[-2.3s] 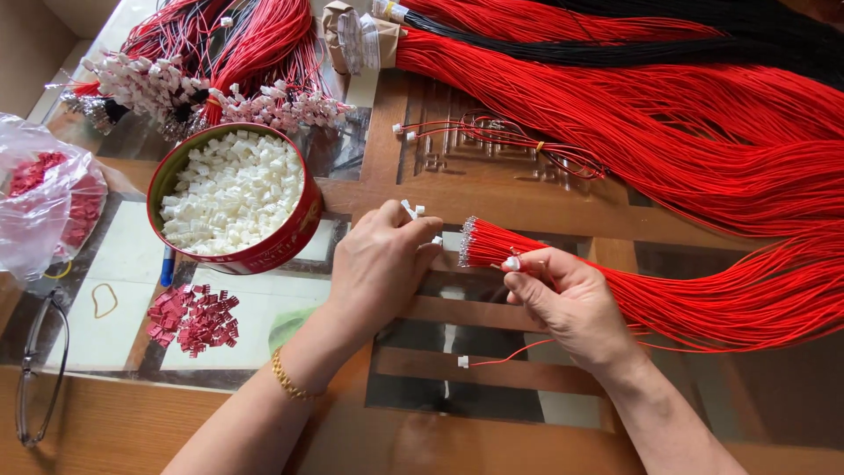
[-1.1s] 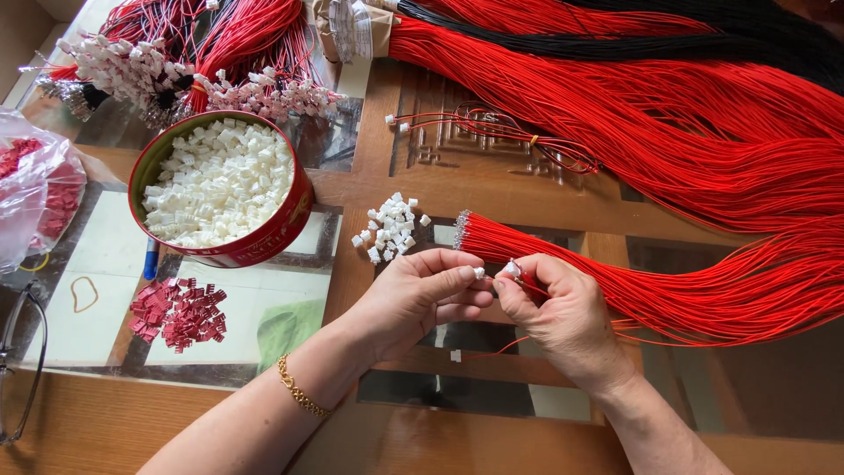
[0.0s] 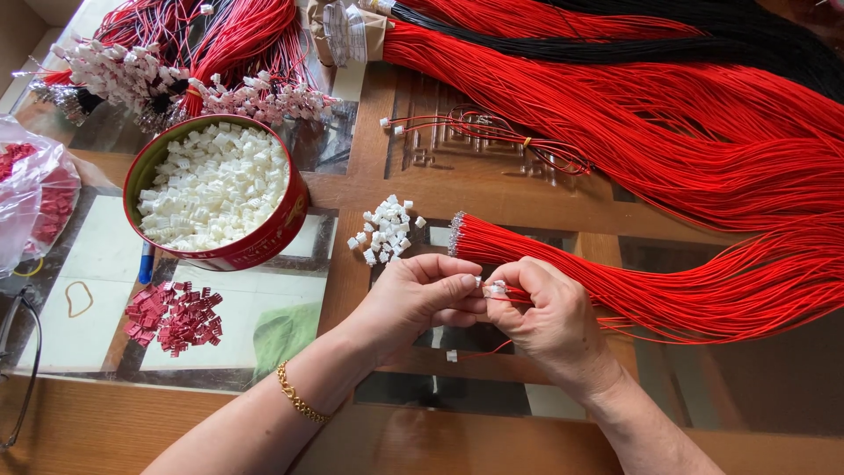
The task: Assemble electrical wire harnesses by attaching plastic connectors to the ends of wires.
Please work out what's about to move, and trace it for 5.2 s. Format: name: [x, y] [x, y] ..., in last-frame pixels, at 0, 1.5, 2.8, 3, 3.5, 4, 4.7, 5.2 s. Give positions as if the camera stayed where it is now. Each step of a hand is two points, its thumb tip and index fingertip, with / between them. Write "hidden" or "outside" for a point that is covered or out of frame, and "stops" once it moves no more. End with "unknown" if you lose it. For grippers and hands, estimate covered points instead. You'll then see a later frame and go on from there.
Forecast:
white plastic connector: [496, 288] [472, 290] [445, 318] [445, 318] hidden hidden hidden hidden
white plastic connector: [477, 280] [444, 343] stops
white plastic connector: hidden hidden hidden [483, 257] [484, 257] [485, 265] [443, 282] [443, 282]
small bunch of red wires: [518, 296] [515, 282] [541, 268] [543, 265] [548, 269] [537, 283] [557, 269] [586, 265]
left hand: [469, 279]/[476, 274] [445, 229]/[440, 222] [484, 263]/[490, 247] [481, 265]/[489, 241] [479, 262]/[487, 245] [474, 262]/[488, 248] [431, 251]/[430, 237] [441, 215]/[434, 212]
right hand: [490, 296]/[493, 292] [489, 281]/[482, 283] [501, 261]/[499, 260] [501, 260]/[501, 261] [504, 268]/[508, 268] [496, 273]/[501, 276] [556, 246]/[533, 241] [538, 250]/[540, 243]

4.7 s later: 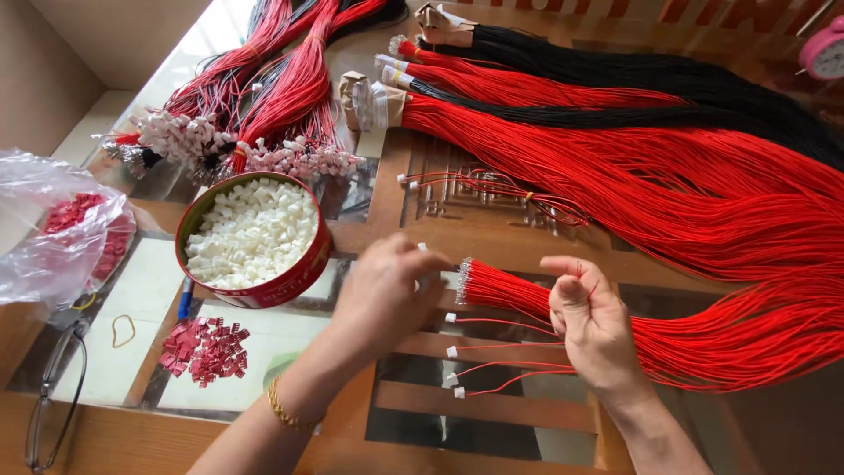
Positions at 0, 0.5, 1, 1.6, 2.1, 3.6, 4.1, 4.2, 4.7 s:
white plastic connector: hidden hidden hidden [501, 280] [504, 286] hidden [482, 308] [484, 305] [445, 339]
small bunch of red wires: [559, 301] [586, 298] [558, 301] [559, 299] [558, 302] [558, 305] [517, 313] [517, 310] [545, 297]
left hand: [443, 282]/[443, 270] [453, 250]/[446, 247] [506, 293]/[509, 283] [496, 278]/[505, 266] [501, 288]/[504, 274] [459, 330]/[467, 333] [477, 310]/[481, 306] [479, 310]/[480, 304] [442, 265]/[444, 256]
right hand: [557, 279]/[537, 274] [541, 283]/[543, 277] [517, 296]/[521, 291] [515, 295]/[519, 291] [518, 300]/[521, 294] [551, 276]/[535, 289] [485, 329]/[490, 292] [495, 318]/[493, 303] [518, 287]/[515, 283]

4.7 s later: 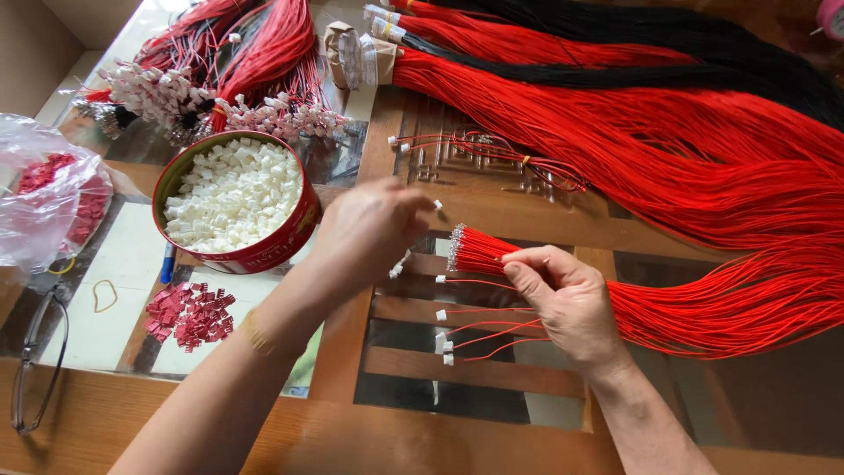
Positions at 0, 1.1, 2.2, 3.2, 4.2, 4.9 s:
white plastic connector: [438, 205] hidden hidden [481, 278] [440, 296] [440, 296]
small bunch of red wires: [538, 277] [512, 292] [542, 288] [533, 307] [539, 263] [527, 285]
left hand: [431, 244]/[433, 234] [424, 209]/[422, 213] [460, 256]/[466, 252] [471, 277]/[482, 266] [413, 280]/[417, 256] [420, 267]/[412, 258]
right hand: [510, 267]/[507, 263] [487, 294]/[482, 294] [503, 283]/[505, 280] [496, 289]/[500, 291] [528, 267]/[521, 264] [508, 282]/[506, 276]

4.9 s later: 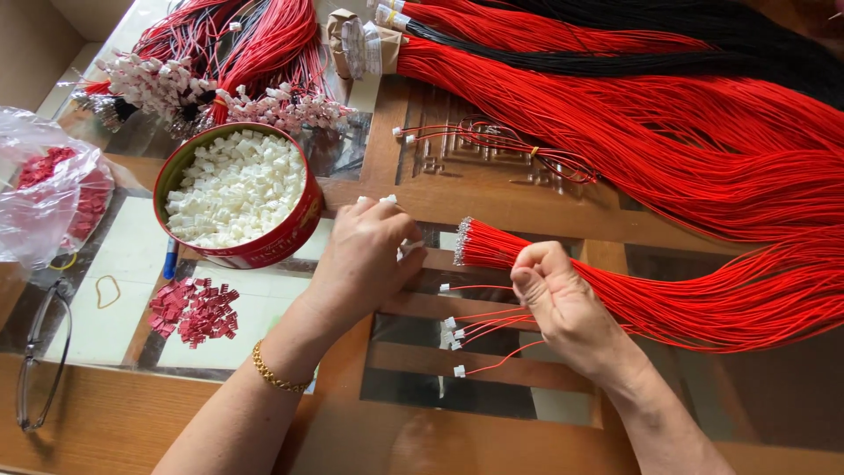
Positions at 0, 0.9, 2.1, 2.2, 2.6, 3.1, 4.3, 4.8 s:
small bunch of red wires: [534, 277] [525, 286] [527, 292] [527, 292] [525, 293] [523, 298] hidden hidden
left hand: [425, 258]/[416, 249] [471, 271]/[481, 259] [473, 273]/[487, 265] [473, 273]/[487, 265] [478, 275]/[486, 265] [481, 282]/[489, 275] [453, 334]/[443, 338] [405, 247]/[400, 223]
right hand: [515, 273]/[513, 267] [498, 287]/[501, 287] [501, 285]/[504, 294] [501, 285]/[503, 294] [504, 283]/[504, 293] [497, 290]/[499, 292] [522, 234]/[517, 239] [501, 243]/[501, 236]

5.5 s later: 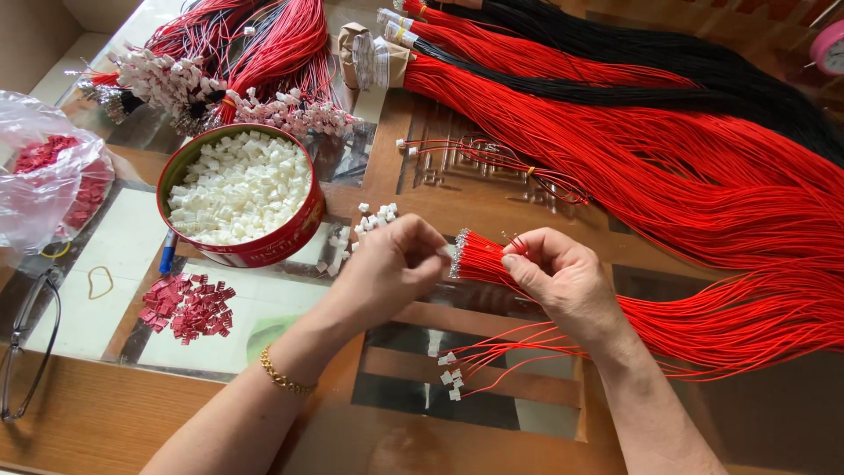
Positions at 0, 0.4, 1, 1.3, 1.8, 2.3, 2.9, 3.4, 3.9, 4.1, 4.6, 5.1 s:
white plastic connector: hidden hidden [465, 259] [469, 259] [468, 259] [474, 266] [474, 267] [471, 266] [471, 269] [475, 273] [463, 296] [450, 322]
small bunch of red wires: [520, 247] [507, 264] [521, 254] [523, 253] [519, 253] [515, 258] [514, 259] [511, 260] [510, 263] [507, 268] [548, 239] [494, 269]
left hand: [433, 263]/[440, 245] [474, 273]/[480, 262] [462, 261]/[474, 241] [462, 262]/[474, 245] [460, 257]/[473, 245] [462, 261]/[475, 250] [462, 260]/[472, 255] [460, 261]/[470, 255] [460, 263]/[473, 254] [465, 267]/[473, 258] [476, 318]/[480, 317] [401, 270]/[400, 262]
right hand: [504, 259]/[503, 253] [485, 278]/[486, 277] [489, 269]/[488, 267] [491, 268]/[490, 267] [492, 271]/[492, 270] [494, 276]/[497, 275] [493, 279]/[497, 277] [492, 279]/[497, 276] [491, 279]/[494, 279] [492, 278]/[493, 280] [530, 244]/[516, 250] [485, 281]/[482, 279]

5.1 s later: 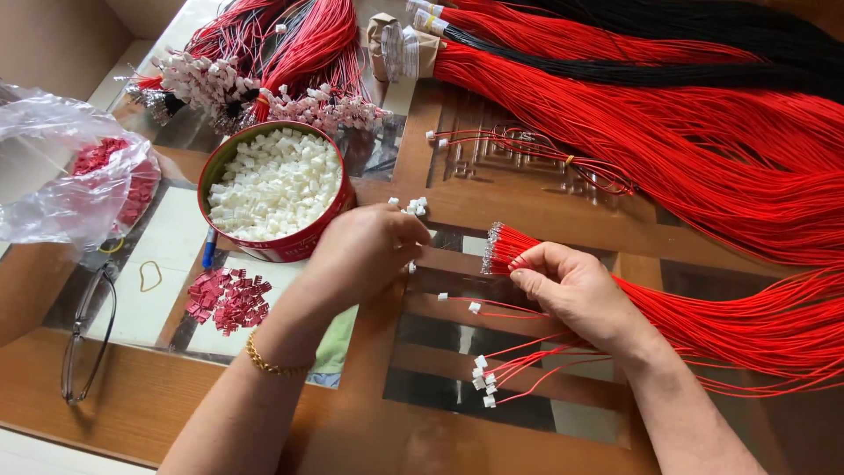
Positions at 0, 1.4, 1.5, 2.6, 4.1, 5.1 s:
white plastic connector: hidden hidden hidden [497, 263] hidden [441, 318]
small bunch of red wires: [524, 267] [540, 264] [541, 261] [546, 262] [569, 247] [560, 252]
left hand: [427, 266]/[427, 259] [504, 272]/[509, 267] [505, 272]/[510, 265] [490, 263]/[503, 251] [533, 298]/[509, 295] [509, 271]/[511, 252]
right hand: [515, 278]/[511, 277] [531, 256]/[525, 263] [529, 254]/[524, 261] [520, 269]/[527, 270] [541, 253]/[540, 250] [527, 264]/[527, 263]

